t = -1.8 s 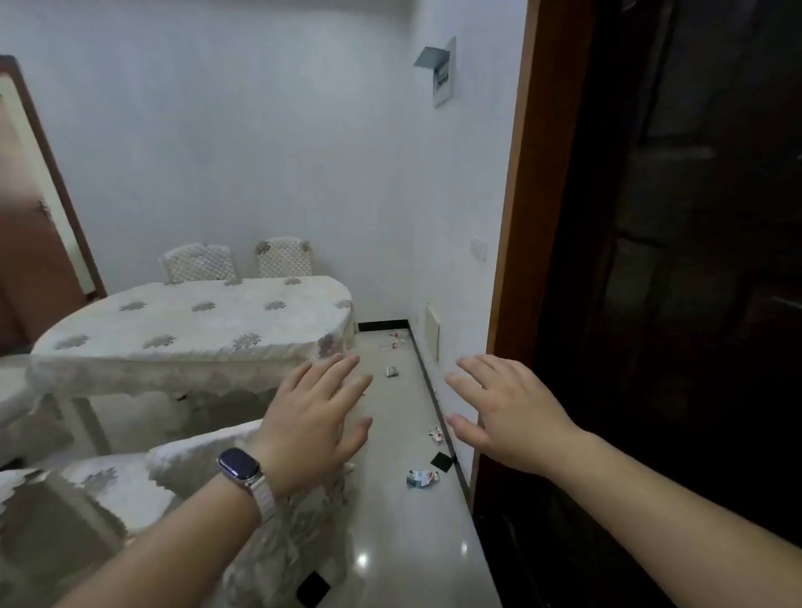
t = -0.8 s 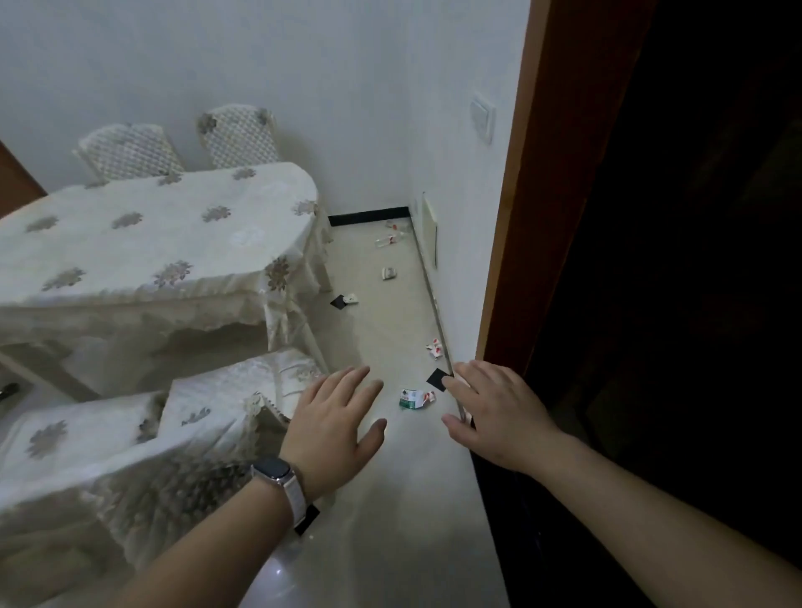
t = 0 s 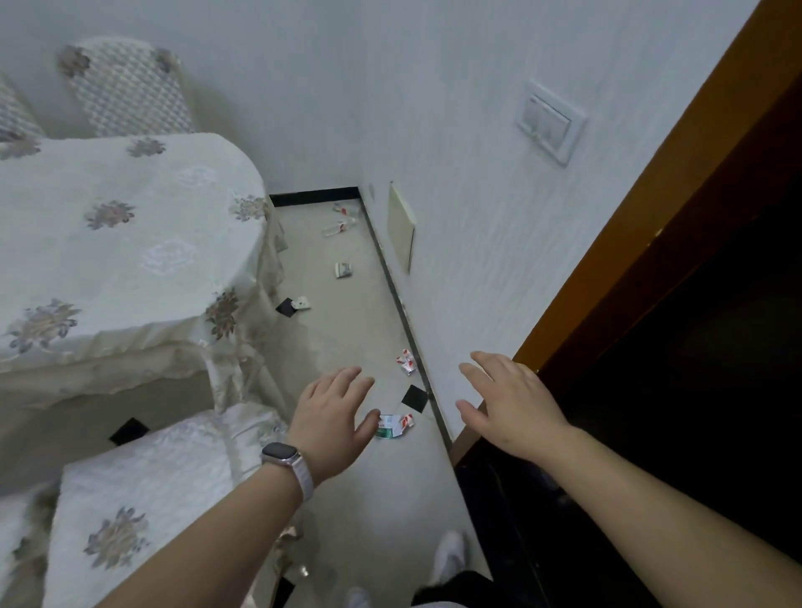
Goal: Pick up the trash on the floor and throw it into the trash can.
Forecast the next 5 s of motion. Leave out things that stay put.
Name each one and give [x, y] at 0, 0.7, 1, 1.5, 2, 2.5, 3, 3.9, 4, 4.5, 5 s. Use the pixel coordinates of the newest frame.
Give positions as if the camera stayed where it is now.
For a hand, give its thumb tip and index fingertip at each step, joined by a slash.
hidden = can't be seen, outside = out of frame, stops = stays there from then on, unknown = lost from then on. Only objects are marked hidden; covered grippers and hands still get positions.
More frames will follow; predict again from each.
green and white bottle label: [395, 425] [395, 425] [395, 425] [395, 425] [395, 425] [387, 430] [393, 415] [388, 402] [386, 397] [361, 369] [337, 284]
crumpled red and white wrapper: [406, 360] [406, 360] [406, 360] [406, 360] [406, 360] [403, 361] [405, 367] [396, 375] [395, 378] [386, 352] [370, 280]
left hand: [374, 414]/[367, 391] [378, 318]/[370, 308] [379, 323]/[374, 319] [380, 376]/[378, 370] [398, 420]/[399, 410] [394, 423]/[393, 418] [389, 403]/[385, 404] [379, 396]/[378, 400] [375, 394]/[375, 398] [346, 371]/[349, 371] [320, 291]/[323, 289]
right hand: [459, 399]/[462, 365] [415, 300]/[416, 291] [412, 312]/[416, 304] [403, 358]/[406, 350] [404, 374]/[400, 360] [406, 370]/[398, 357] [405, 371]/[404, 366] [395, 376]/[396, 374] [393, 378]/[395, 377] [384, 351]/[384, 351] [366, 280]/[368, 278]

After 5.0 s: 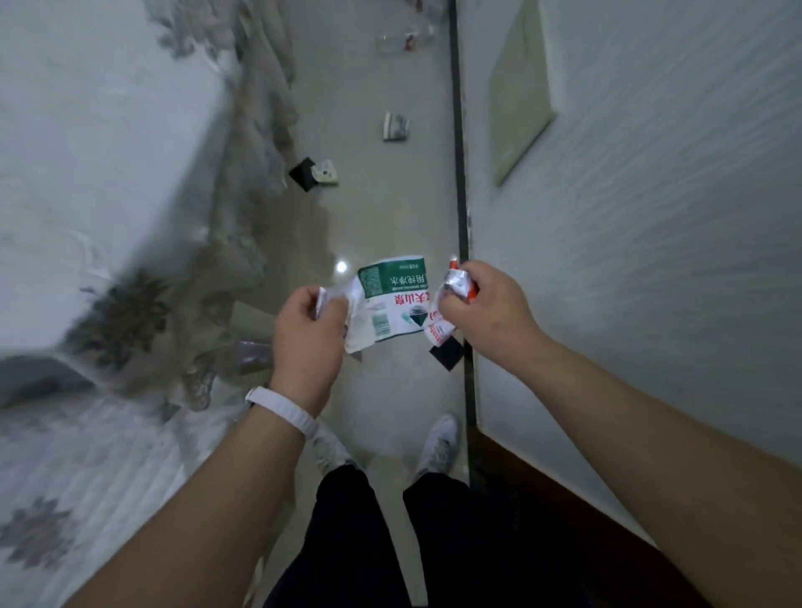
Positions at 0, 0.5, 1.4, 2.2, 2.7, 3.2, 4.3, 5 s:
green and white bottle label: [377, 301] [98, 223] hidden hidden hidden hidden hidden hidden
crumpled red and white wrapper: [451, 298] [351, 222] hidden hidden hidden hidden hidden hidden
left hand: [338, 300]/[344, 305] [60, 235]/[83, 242] unknown
right hand: [442, 291]/[449, 297] [342, 210]/[351, 221] unknown

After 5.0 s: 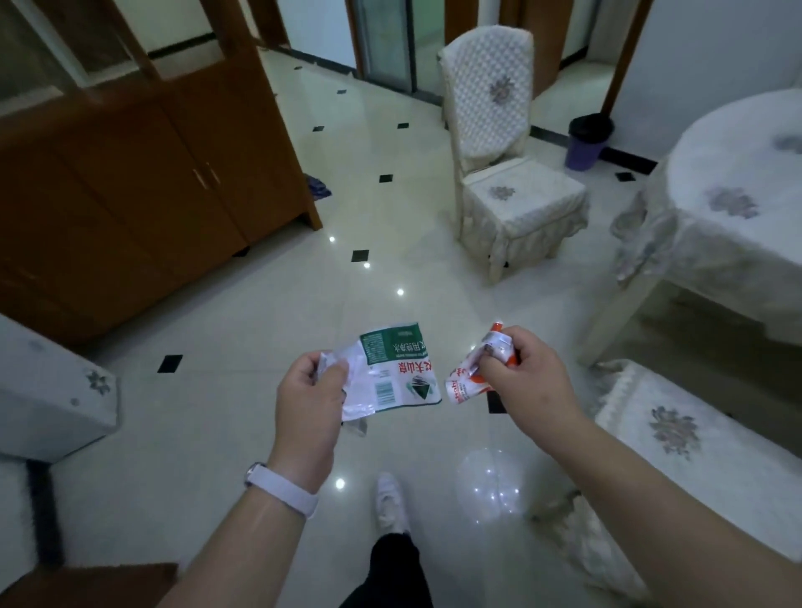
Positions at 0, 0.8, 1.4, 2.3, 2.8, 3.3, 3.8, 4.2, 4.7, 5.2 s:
green and white bottle label: [383, 372] [406, 167] [403, 80] [360, 34] [380, 8] [415, 5] outside outside outside outside
crumpled red and white wrapper: [481, 362] [478, 174] [451, 89] [401, 36] [415, 18] [446, 6] outside outside outside outside
left hand: [342, 367]/[343, 371] [385, 163]/[388, 160] [385, 77]/[388, 73] [349, 32]/[348, 32] [370, 5]/[371, 1] [406, 2]/[404, 1] outside outside outside outside
right hand: [483, 359]/[474, 361] [476, 171]/[466, 162] [450, 83]/[445, 81] [398, 31]/[393, 23] [415, 13]/[411, 11] [445, 1]/outside outside outside outside outside

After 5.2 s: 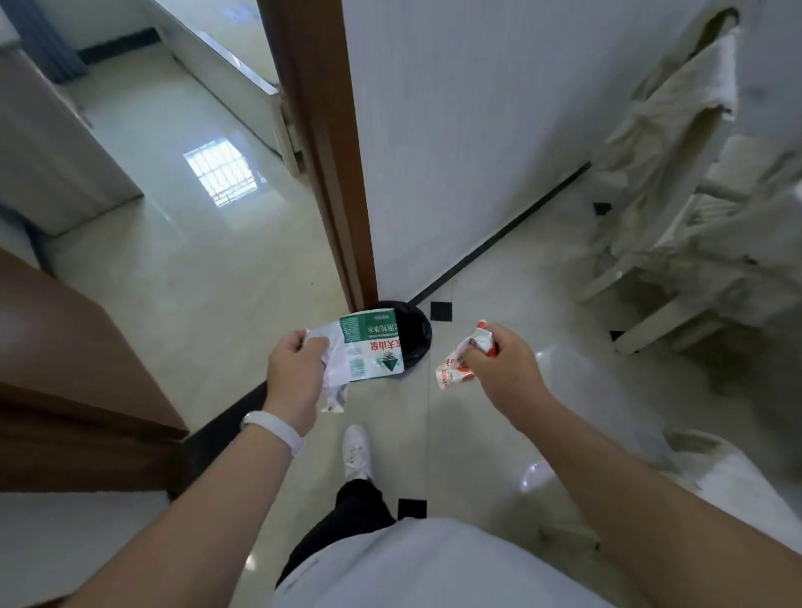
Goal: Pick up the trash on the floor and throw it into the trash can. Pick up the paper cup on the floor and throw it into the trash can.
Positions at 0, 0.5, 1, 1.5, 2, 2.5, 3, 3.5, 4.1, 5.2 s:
green and white bottle label: [360, 347] [330, 252] [360, 265] [386, 308] [391, 331] hidden hidden hidden hidden hidden
crumpled red and white wrapper: [466, 355] [412, 239] [423, 250] [419, 304] [410, 324] [400, 305] hidden hidden hidden hidden
left hand: [325, 348]/[328, 348] [306, 250]/[305, 249] [338, 264]/[343, 260] [369, 304]/[370, 303] [386, 330]/[382, 324] [390, 312]/[386, 303] [392, 279]/[398, 270] [404, 238]/[420, 223] [626, 471]/[666, 451] unknown
right hand: [470, 353]/[469, 355] [418, 242]/[411, 239] [425, 253]/[425, 252] [421, 305]/[420, 303] [409, 334]/[410, 326] [412, 321]/[417, 316] [410, 287]/[422, 284] [434, 257]/[462, 261] [652, 578]/[712, 584] unknown

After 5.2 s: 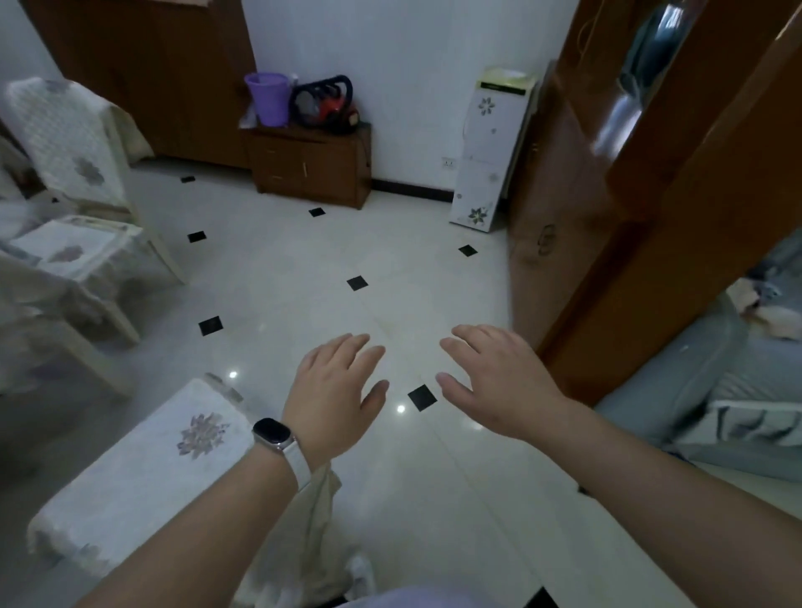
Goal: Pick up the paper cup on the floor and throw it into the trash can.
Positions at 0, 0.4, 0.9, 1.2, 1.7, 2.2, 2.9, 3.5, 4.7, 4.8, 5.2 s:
left hand: [378, 387]/[375, 355] [387, 285]/[385, 268] [421, 208]/[415, 199] [407, 194]/[402, 183] [361, 147]/[358, 136] [332, 111]/[327, 107] [317, 70]/[310, 69] [272, 54]/[267, 54] [181, 37]/[173, 39] [166, 37]/[157, 38] [103, 32]/[95, 35]
right hand: [443, 376]/[449, 348] [439, 285]/[444, 266] [468, 209]/[469, 205] [454, 185]/[454, 180] [392, 130]/[393, 129] [356, 98]/[357, 99] [337, 70]/[335, 73] [290, 51]/[288, 52] [196, 35]/[193, 39] [181, 34]/[177, 37] [117, 25]/[111, 25]

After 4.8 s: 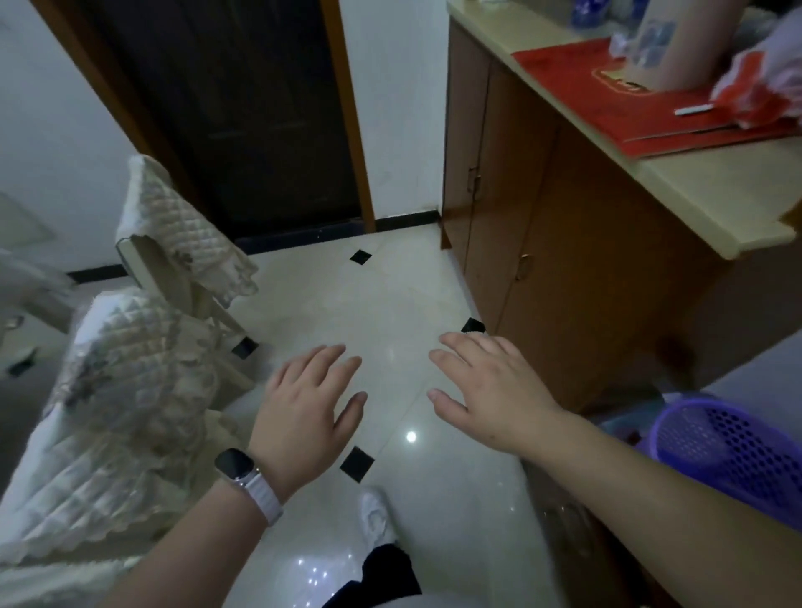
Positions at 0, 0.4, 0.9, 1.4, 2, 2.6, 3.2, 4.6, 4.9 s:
left hand: [358, 395]/[350, 366] [277, 263]/[275, 253] [262, 206]/[258, 202] [265, 132]/[257, 133] [213, 112]/[208, 114] [166, 100]/[161, 102] [100, 87]/[90, 96] outside outside
right hand: [437, 395]/[441, 365] [329, 251]/[336, 233] [309, 198]/[315, 193] [300, 118]/[302, 121] [241, 95]/[243, 96] [178, 82]/[179, 85] [114, 76]/[111, 82] outside outside

